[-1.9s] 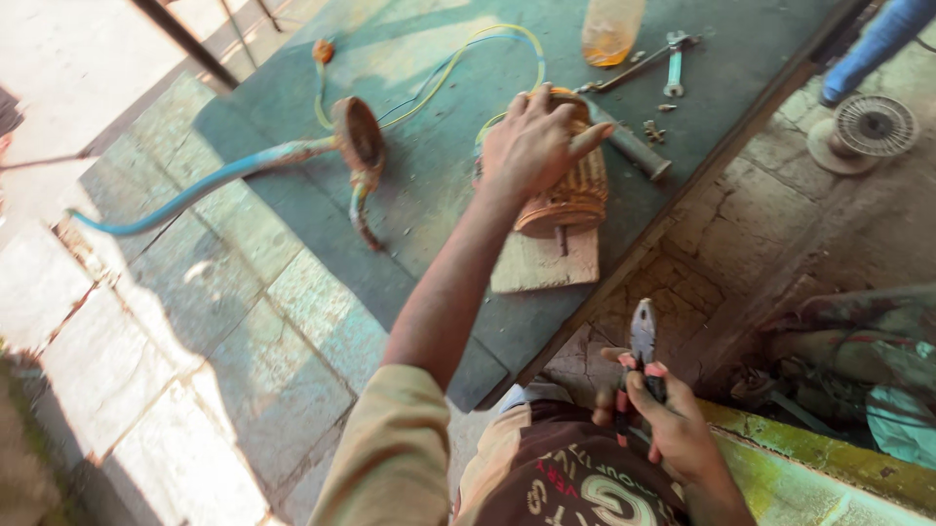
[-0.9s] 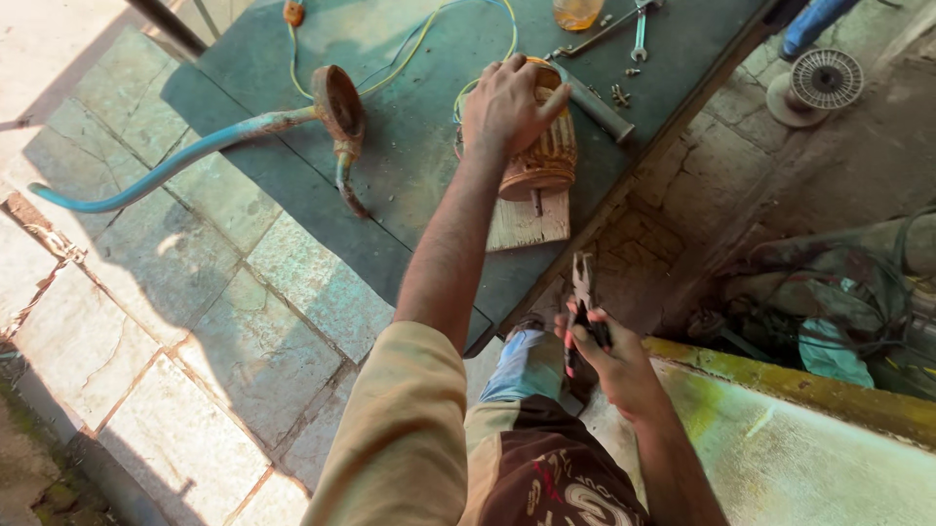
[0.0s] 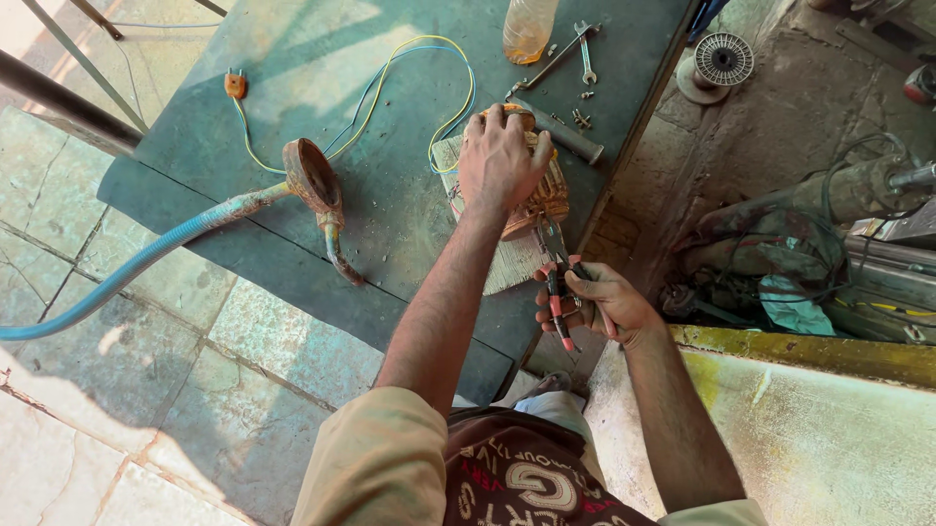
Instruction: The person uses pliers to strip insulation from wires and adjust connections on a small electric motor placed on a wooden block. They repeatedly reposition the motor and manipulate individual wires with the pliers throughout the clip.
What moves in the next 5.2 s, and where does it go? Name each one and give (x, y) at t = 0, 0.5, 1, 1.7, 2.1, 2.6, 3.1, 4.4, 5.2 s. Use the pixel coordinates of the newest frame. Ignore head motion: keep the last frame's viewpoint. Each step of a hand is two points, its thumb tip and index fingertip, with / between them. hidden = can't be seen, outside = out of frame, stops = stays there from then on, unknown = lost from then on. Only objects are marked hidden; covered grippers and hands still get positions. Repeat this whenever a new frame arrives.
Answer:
left hand: (547, 136)/(523, 124) (539, 133)/(516, 124) (536, 132)/(513, 123) (541, 142)/(510, 126) (540, 138)/(516, 125) (539, 139)/(514, 127) (540, 137)/(512, 127) (502, 222)/(502, 196) (500, 293)/(487, 230)
right hand: (573, 270)/(544, 270) (556, 262)/(530, 272) (556, 264)/(533, 269) (572, 255)/(534, 272) (554, 271)/(545, 268) (573, 276)/(559, 262) (561, 279)/(545, 272) stops

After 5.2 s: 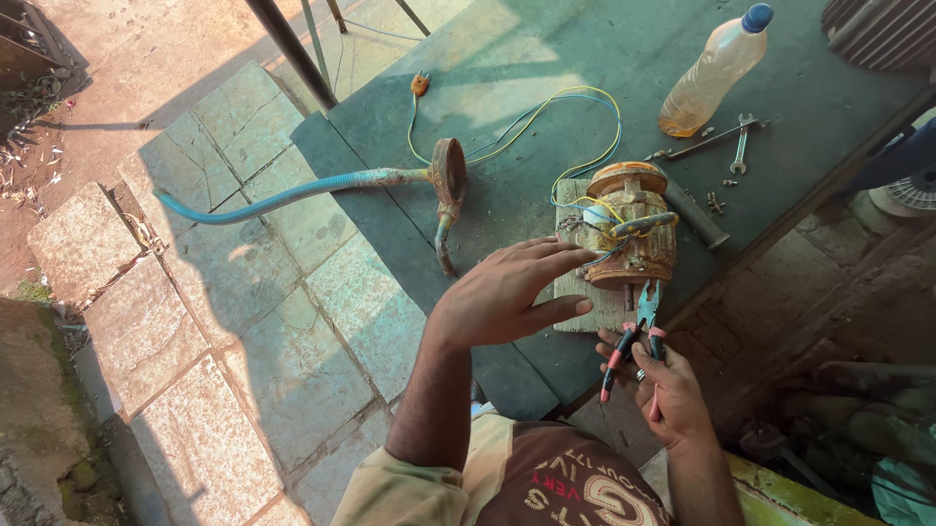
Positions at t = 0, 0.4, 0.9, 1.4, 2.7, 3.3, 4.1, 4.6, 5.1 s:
pliers with red and black handles: (642, 330) (634, 328) (633, 329) (633, 330) (632, 333) (631, 330) (647, 309) (643, 328) (640, 327)
left hand: (591, 317)/(600, 258) (676, 238)/(665, 181) (669, 227)/(663, 198) (668, 228)/(665, 202) (675, 233)/(667, 204) (665, 221)/(660, 206) stops
right hand: (640, 345)/(624, 330) (631, 346)/(616, 330) (633, 346)/(617, 329) (630, 347)/(615, 332) (630, 352)/(614, 334) (643, 345)/(615, 328) (643, 317)/(629, 310) (648, 343)/(629, 328) (650, 343)/(623, 329)

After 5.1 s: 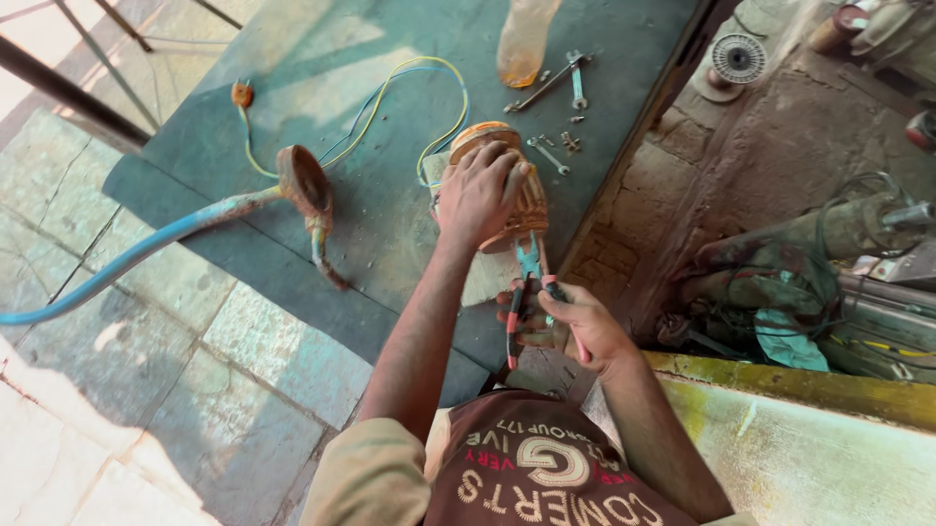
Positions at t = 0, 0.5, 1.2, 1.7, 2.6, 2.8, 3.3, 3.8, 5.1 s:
pliers with red and black handles: (531, 281) (529, 278) (526, 276) (528, 280) (534, 314) (539, 316) (543, 318) (530, 293) (528, 281)
right hand: (542, 293)/(518, 287) (541, 284)/(515, 282) (535, 273)/(504, 279) (531, 287)/(514, 284) (530, 340)/(521, 314) (530, 337)/(518, 313) (534, 332)/(518, 318) (538, 306)/(520, 296) (540, 277)/(509, 279)

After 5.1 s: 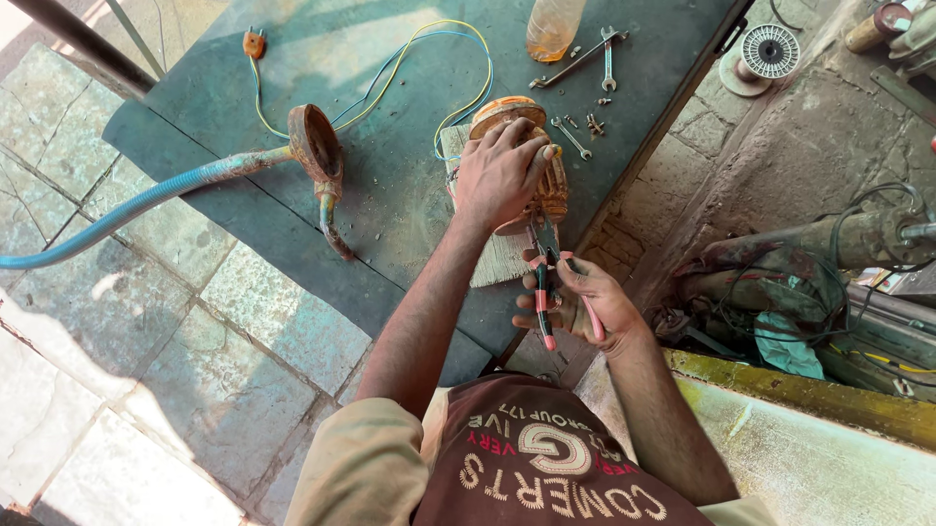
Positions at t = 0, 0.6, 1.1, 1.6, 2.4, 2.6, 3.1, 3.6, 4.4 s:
pliers with red and black handles: (550, 260) (548, 260) (553, 260) (549, 258) (540, 261) (545, 267) (586, 310) (574, 311) (550, 298)
left hand: (550, 151)/(545, 138) (548, 149)/(543, 139) (548, 149)/(543, 137) (547, 150)/(542, 140) (542, 153)/(537, 140) (540, 157)/(534, 145) (515, 148)/(515, 123) (514, 313)/(511, 297) (539, 303)/(549, 285)
right hand: (564, 257)/(530, 256) (546, 265)/(532, 259) (567, 253)/(528, 255) (550, 262)/(531, 257) (543, 257)/(525, 261) (538, 267)/(526, 267) (577, 323)/(571, 289) (564, 328)/(552, 304) (565, 313)/(548, 309)

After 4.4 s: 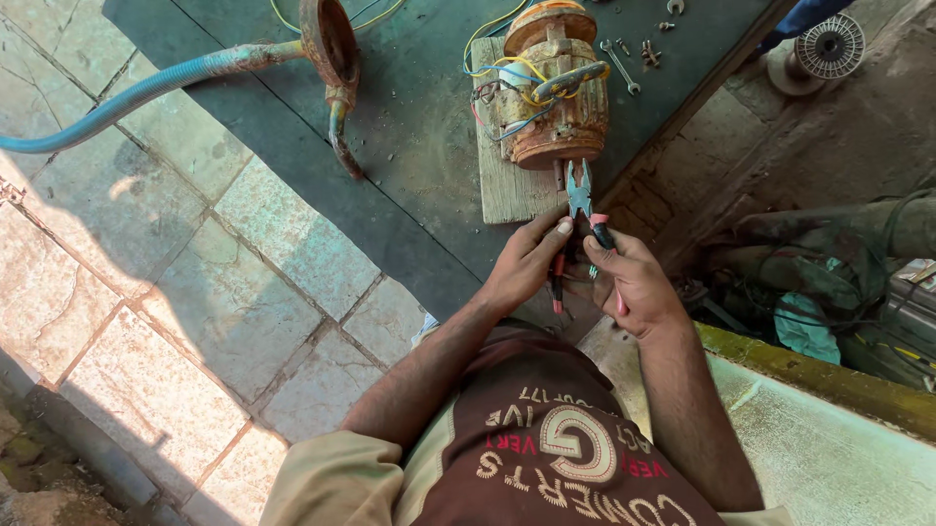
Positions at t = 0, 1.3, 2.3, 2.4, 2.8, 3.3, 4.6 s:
pliers with red and black handles: (579, 222) (581, 211) (582, 218) (587, 215) (576, 213) (575, 209) (563, 205)
left hand: (566, 226)/(580, 210) (573, 210)/(588, 210) (594, 216)/(583, 217) (585, 220)/(579, 217) (571, 221)/(563, 213) (572, 216)/(557, 220) (565, 200)/(544, 211)
right hand: (594, 238)/(575, 234) (598, 222)/(561, 229) (588, 233)/(566, 232) (603, 230)/(570, 233) (606, 221)/(565, 218) (598, 219)/(557, 227) (589, 220)/(549, 221)

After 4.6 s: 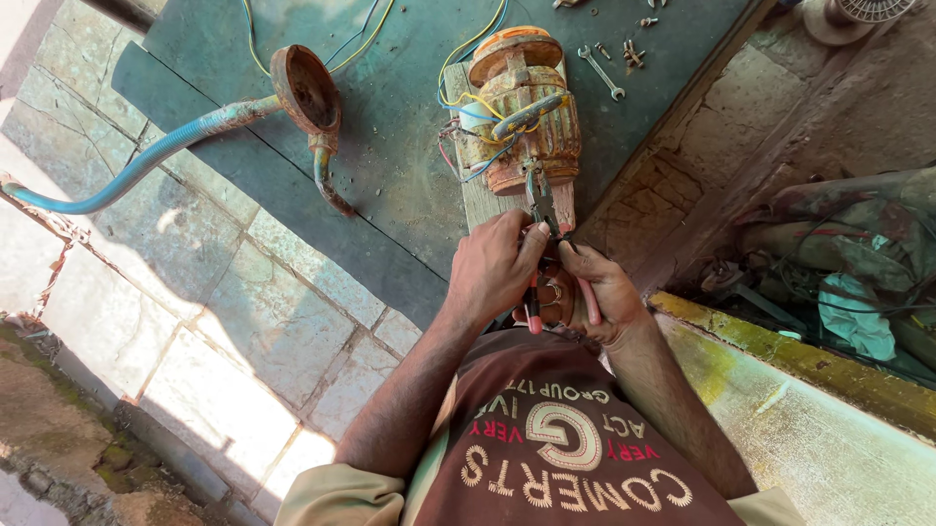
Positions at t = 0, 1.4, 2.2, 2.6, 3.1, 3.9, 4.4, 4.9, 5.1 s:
right hand: (576, 242)/(534, 246) (573, 252)/(532, 252) (546, 254)/(528, 264) (561, 264)/(531, 256) (574, 253)/(531, 255) (574, 256)/(533, 253) (570, 248)/(528, 265) (575, 257)/(536, 253) (577, 249)/(531, 256)

